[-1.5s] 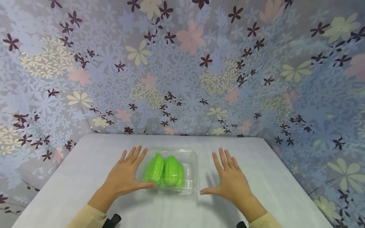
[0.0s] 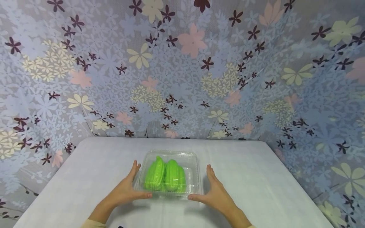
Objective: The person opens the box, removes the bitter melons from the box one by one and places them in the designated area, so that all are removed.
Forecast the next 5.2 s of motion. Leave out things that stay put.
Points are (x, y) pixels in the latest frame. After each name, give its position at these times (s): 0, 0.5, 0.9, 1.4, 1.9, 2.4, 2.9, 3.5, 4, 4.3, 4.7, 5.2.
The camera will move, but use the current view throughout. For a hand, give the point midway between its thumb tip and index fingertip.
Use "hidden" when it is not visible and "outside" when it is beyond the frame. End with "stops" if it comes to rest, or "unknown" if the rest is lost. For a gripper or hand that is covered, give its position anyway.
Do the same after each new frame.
right hand: (204, 178) (201, 180) stops

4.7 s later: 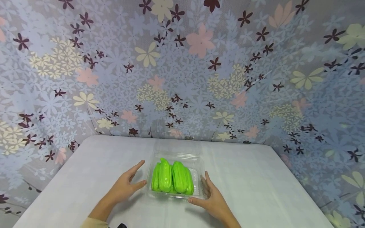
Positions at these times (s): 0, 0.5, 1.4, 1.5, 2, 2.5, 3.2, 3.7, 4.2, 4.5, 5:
left hand: (152, 169) (158, 166) (159, 173) stops
right hand: (202, 182) (202, 182) (206, 174) (207, 172) (200, 164) (193, 168) (186, 172) (184, 173) (183, 174) (185, 173) (186, 173)

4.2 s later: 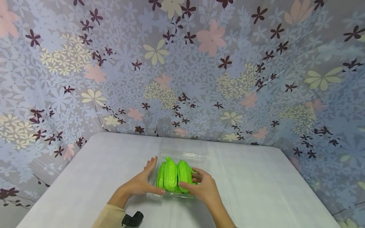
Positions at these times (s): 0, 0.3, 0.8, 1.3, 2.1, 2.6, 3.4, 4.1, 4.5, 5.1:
green bitter melon: (185, 175) (185, 175) (188, 173) (191, 171) (198, 168) (206, 166) (228, 165) (250, 167) (257, 170) (260, 175)
right hand: (190, 174) (191, 174) (193, 174) (196, 172) (202, 169) (211, 167) (232, 166) (253, 167) (260, 169) (264, 174)

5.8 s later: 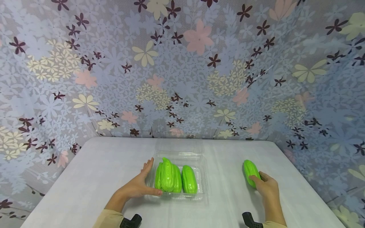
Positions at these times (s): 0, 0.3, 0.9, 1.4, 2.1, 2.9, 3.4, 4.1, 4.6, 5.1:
right hand: (260, 173) (259, 172) (263, 165) (263, 157) (249, 153) (225, 158) (213, 161) (204, 166) (198, 170) (194, 173)

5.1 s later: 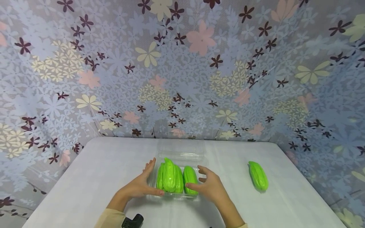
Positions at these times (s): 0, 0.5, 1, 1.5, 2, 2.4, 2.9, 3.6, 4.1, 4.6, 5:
green bitter melon: (190, 180) (190, 179) (190, 178) (190, 177) (191, 175) (193, 171) (203, 165) (223, 162) (233, 165) (239, 168) (244, 171)
right hand: (196, 174) (193, 177) (191, 178) (192, 178) (194, 175) (196, 172) (207, 165) (226, 161) (237, 163) (243, 166) (248, 169)

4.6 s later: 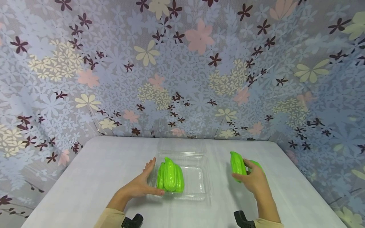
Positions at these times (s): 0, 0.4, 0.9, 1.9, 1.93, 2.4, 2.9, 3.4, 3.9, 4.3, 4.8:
green bitter melon: (238, 167) (243, 170) (246, 174) (244, 176) stops
right hand: (243, 165) (247, 168) (251, 171) (249, 174) (249, 174) (248, 172) (244, 165) (238, 159) (220, 161) (209, 163) (193, 168)

